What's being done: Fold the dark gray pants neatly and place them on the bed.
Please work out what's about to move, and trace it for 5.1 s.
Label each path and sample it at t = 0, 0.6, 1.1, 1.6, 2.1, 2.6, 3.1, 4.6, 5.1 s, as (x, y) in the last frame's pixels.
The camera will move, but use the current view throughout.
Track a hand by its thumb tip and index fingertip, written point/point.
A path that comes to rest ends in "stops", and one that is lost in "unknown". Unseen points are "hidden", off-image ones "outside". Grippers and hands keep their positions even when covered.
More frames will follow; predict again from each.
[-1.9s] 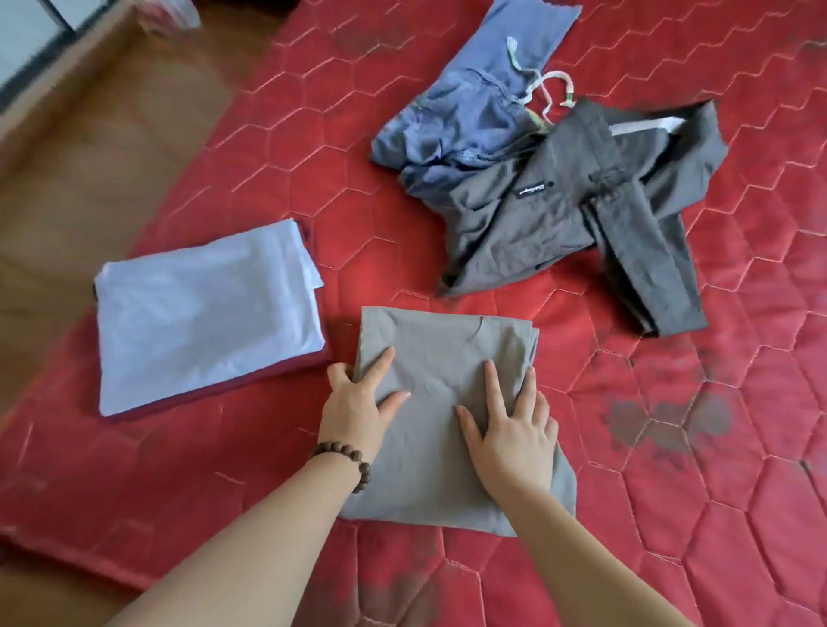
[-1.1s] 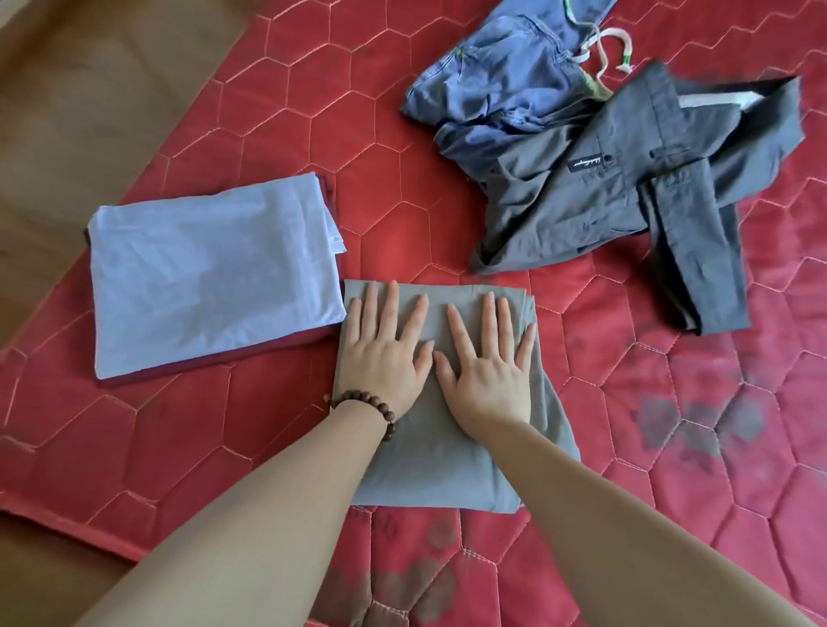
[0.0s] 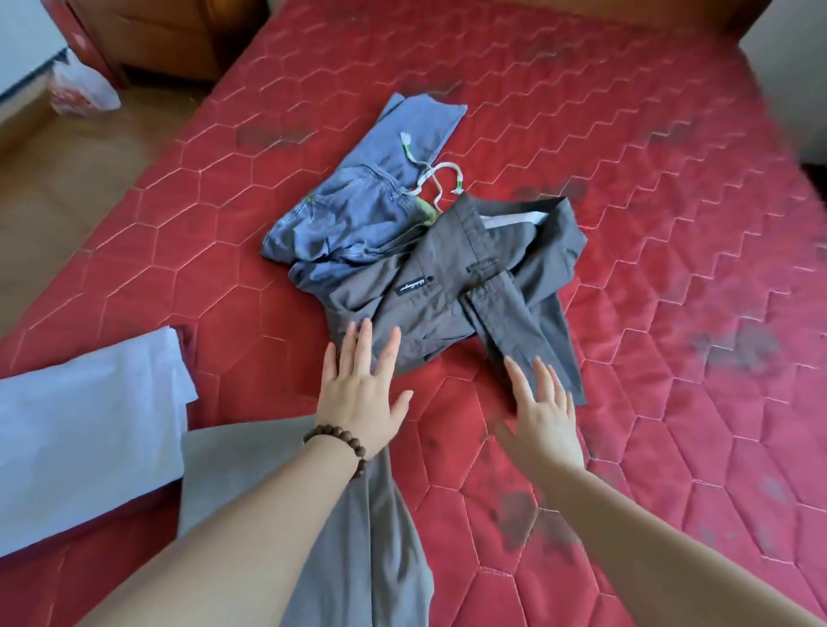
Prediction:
dark gray pants: (465, 278) (469, 288) (551, 403) (645, 592) (601, 565) outside hidden hidden hidden
left hand: (406, 396)/(389, 333) (418, 360)/(413, 319) (558, 511)/(544, 483) outside/(607, 619) (652, 567)/(629, 527) (605, 527)/(628, 596) unknown
right hand: (494, 411)/(511, 353) (513, 365)/(520, 349) (634, 486)/(644, 497) outside (679, 474)/(708, 403) (771, 494)/(806, 520) unknown

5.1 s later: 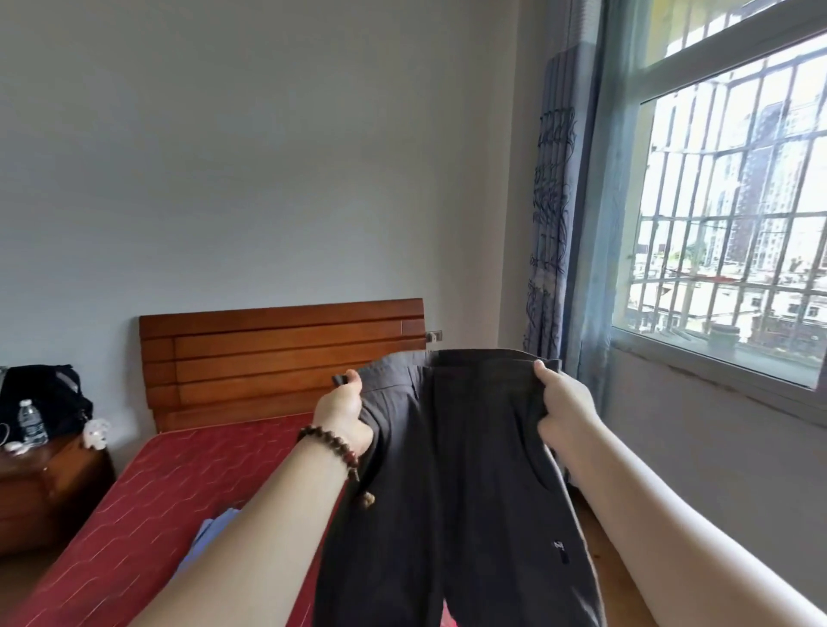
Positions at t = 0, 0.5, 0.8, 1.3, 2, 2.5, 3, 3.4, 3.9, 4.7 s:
dark gray pants: (452, 491) (454, 486) (448, 460) (418, 425) (416, 490) (441, 561) (415, 516) (395, 508) (398, 519) (380, 516)
left hand: (359, 371)/(366, 390) (447, 340)/(453, 339) (387, 296)/(420, 281) (323, 313)/(352, 330) (347, 343)/(350, 346) (352, 503)/(369, 493) (362, 416)/(383, 399) (317, 377)/(340, 374) (320, 401)/(324, 390) (313, 376)/(323, 377)
right hand: (524, 363)/(517, 367) (474, 306)/(437, 330) (489, 345)/(503, 315) (451, 304)/(457, 286) (483, 427)/(464, 402) (461, 397)/(460, 403) (566, 353)/(510, 369) (469, 371)/(447, 381) (447, 368)/(451, 368) (457, 378)/(425, 382)

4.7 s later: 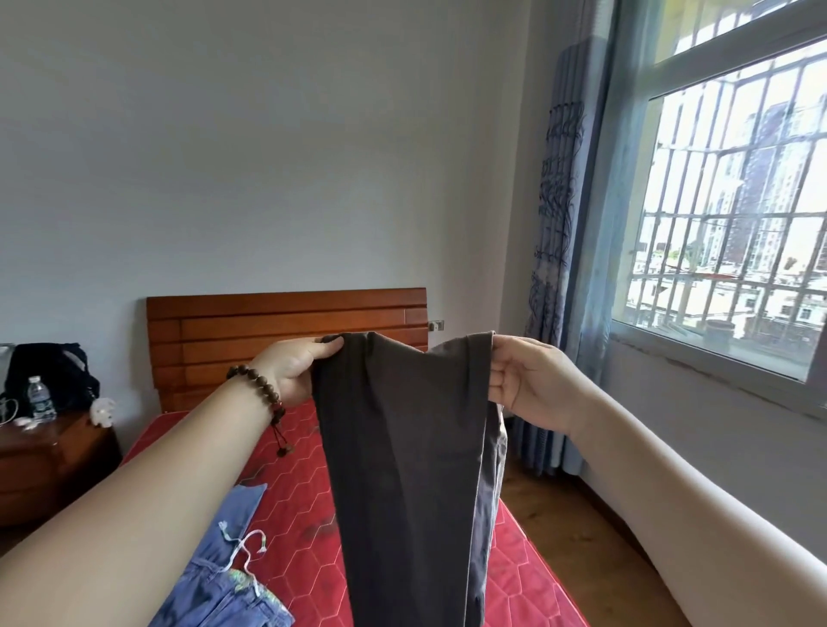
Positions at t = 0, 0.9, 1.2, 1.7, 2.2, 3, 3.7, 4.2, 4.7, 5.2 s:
dark gray pants: (411, 472) (388, 451) (390, 462) (398, 465) (401, 470) (383, 503) (380, 548) (383, 524) (394, 530) (406, 505)
left hand: (345, 347)/(354, 348) (334, 323)/(328, 301) (336, 329)/(341, 320) (330, 330)/(341, 314) (335, 336)/(335, 327) (324, 366)/(331, 350) (312, 411)/(313, 394) (312, 405)/(308, 398) (334, 412)/(333, 401) (366, 423)/(365, 421)
right hand: (484, 349)/(455, 352) (477, 342)/(478, 326) (478, 337)/(475, 328) (478, 336)/(467, 320) (484, 332)/(479, 315) (465, 372)/(450, 341) (453, 415)/(440, 402) (454, 403)/(452, 390) (461, 421)/(451, 396) (446, 429)/(446, 421)

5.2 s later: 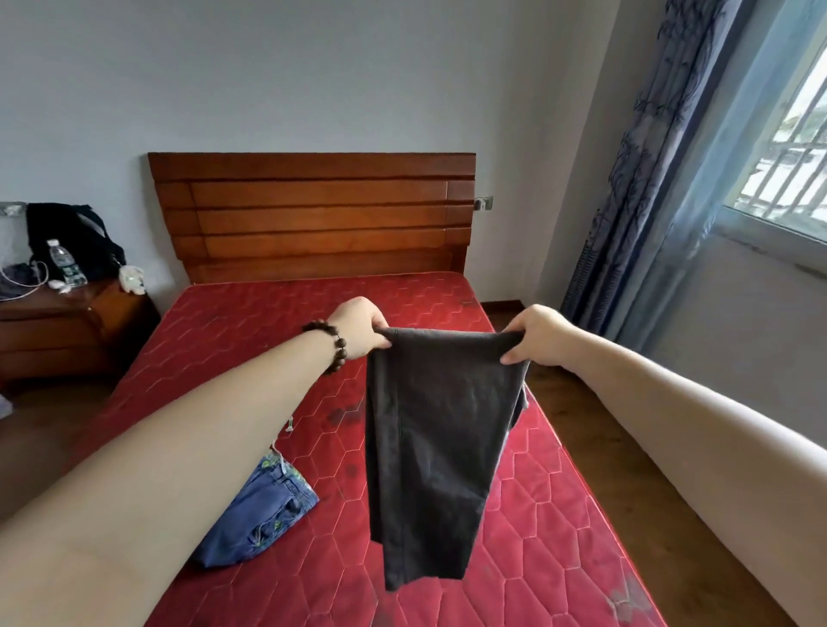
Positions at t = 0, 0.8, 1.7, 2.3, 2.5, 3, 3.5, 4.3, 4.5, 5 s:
dark gray pants: (437, 446) (442, 474) outside outside outside outside (438, 601) (433, 601) (436, 598) (433, 580)
left hand: (388, 341)/(387, 337) (386, 496)/(391, 502) outside outside (430, 619)/(428, 587) (408, 561)/(398, 555) (402, 530)/(396, 531) (413, 551)/(405, 532) (403, 543)/(390, 529) (411, 536)/(410, 530)
right hand: (500, 357)/(500, 344) (500, 507)/(492, 508) outside outside (440, 621)/(443, 588) (463, 561)/(479, 559) (467, 538)/(475, 545) (458, 551)/(480, 525) (461, 545)/(475, 535) (463, 533)/(472, 528)

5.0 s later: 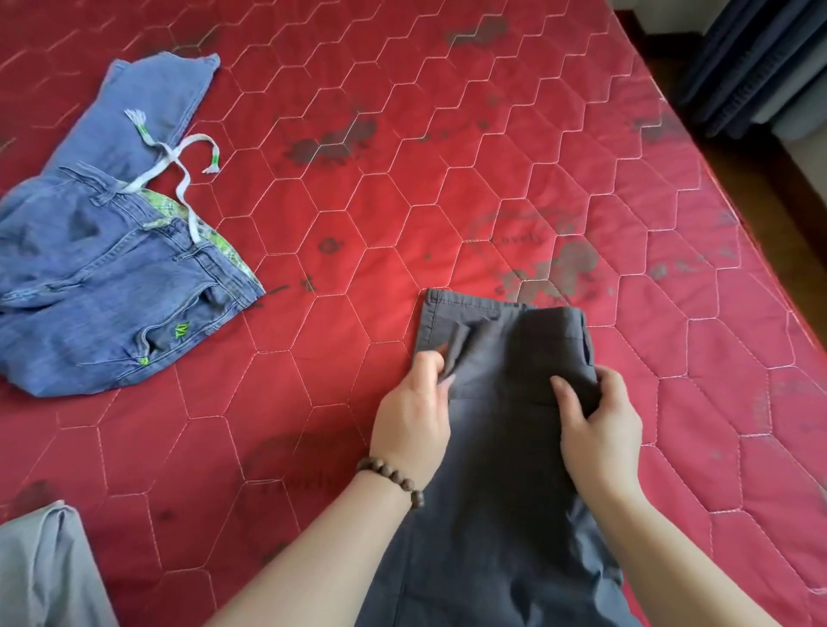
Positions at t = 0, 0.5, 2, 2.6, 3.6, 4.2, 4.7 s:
dark gray pants: (498, 478) (480, 456) outside outside (520, 575) (504, 456) (500, 424)
left hand: (445, 375)/(443, 366) (417, 325)/(408, 316) outside outside (393, 516)/(401, 539) (439, 409)/(440, 400) (435, 363)/(427, 342)
right hand: (559, 375)/(577, 366) (542, 349)/(554, 367) outside outside (657, 603)/outside (584, 437)/(585, 425) (575, 394)/(591, 403)

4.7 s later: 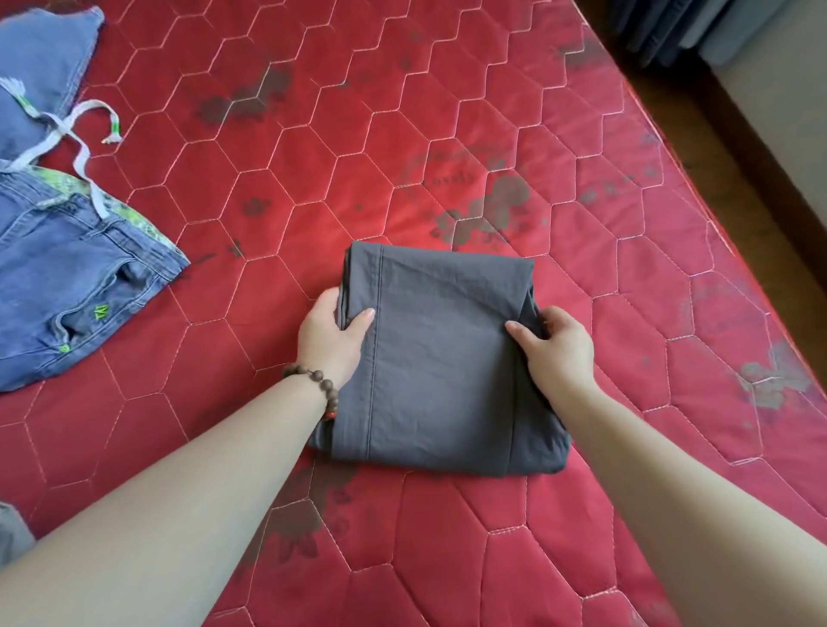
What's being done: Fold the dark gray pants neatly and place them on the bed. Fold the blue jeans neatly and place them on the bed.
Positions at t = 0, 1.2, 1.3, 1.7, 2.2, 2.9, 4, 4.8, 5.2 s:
dark gray pants: (442, 359) (443, 388) (445, 407) (376, 495) outside outside outside stops
blue jeans with white drawstring: (65, 246) (65, 246) (65, 246) (65, 246) (65, 246) (65, 246) (65, 246) (39, 237) (89, 260)
left hand: (373, 310)/(364, 291) (401, 397)/(384, 342) (404, 416)/(392, 361) (324, 532)/(307, 457) outside outside outside outside outside
right hand: (512, 321)/(527, 328) (470, 398)/(498, 338) (471, 412)/(502, 345) (428, 486)/(415, 412) outside outside outside (4, 357)/outside (96, 371)/(65, 345)

